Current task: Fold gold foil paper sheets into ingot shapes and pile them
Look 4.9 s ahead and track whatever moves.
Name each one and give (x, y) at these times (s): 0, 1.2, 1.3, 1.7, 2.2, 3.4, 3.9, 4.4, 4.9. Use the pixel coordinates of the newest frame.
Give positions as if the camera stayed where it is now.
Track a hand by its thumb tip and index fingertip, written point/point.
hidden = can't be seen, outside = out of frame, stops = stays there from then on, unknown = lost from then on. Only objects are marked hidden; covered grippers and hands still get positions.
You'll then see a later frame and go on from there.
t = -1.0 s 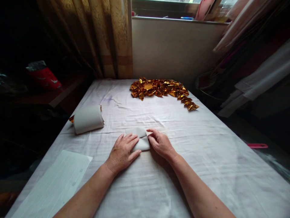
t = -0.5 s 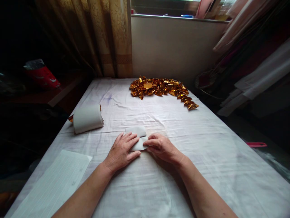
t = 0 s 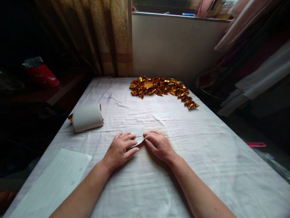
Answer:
left hand: (137, 148)/(137, 144) (141, 150)/(143, 141) (141, 150)/(143, 141) (140, 150)/(143, 141) (140, 149)/(142, 140) (139, 149)/(142, 141) (133, 150)/(137, 143) (125, 151)/(129, 144) (125, 151)/(130, 143)
right hand: (146, 140)/(144, 143) (146, 135)/(144, 136) (146, 135)/(144, 136) (145, 134)/(144, 134) (145, 135)/(144, 134) (143, 137)/(144, 136) (145, 136)/(143, 136) (146, 135)/(144, 135) (132, 152)/(130, 138)

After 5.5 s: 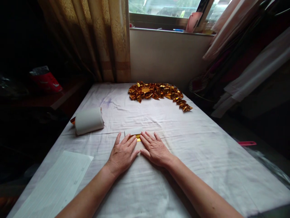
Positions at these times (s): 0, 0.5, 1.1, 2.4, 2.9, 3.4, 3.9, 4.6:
left hand: (138, 149)/(139, 140) (131, 154)/(134, 142) (135, 151)/(137, 144) (129, 141)/(129, 143) (130, 141)/(128, 143) (130, 141)/(127, 142) (129, 140)/(129, 141) (129, 147)/(136, 140)
right hand: (140, 151)/(139, 136) (142, 151)/(140, 136) (140, 147)/(135, 146) (134, 141)/(135, 143) (134, 140)/(135, 141) (134, 140)/(135, 142) (137, 140)/(136, 143) (137, 140)/(136, 143)

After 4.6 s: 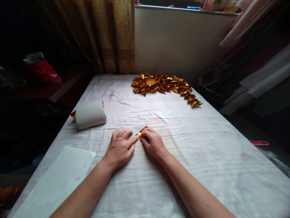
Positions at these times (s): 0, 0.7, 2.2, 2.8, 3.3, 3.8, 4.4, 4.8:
gold foil paper sheet with white backing: (139, 133) (142, 134) (138, 139) (138, 135) stops
left hand: (132, 144)/(139, 136) (136, 140)/(135, 138) (135, 138)/(131, 139) (136, 139)/(132, 139) (139, 140)/(132, 138) (138, 140)/(132, 139) stops
right hand: (141, 137)/(140, 139) (152, 135)/(145, 134) (143, 142)/(142, 143) (143, 138)/(145, 140) (143, 138)/(144, 140) (144, 137)/(144, 139) (142, 137)/(143, 138) (142, 138)/(140, 138)

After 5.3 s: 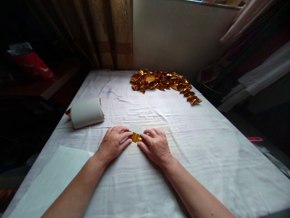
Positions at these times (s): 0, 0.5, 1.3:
right hand: (139, 142)/(140, 138) (139, 145)/(140, 137) (145, 138)/(143, 137)

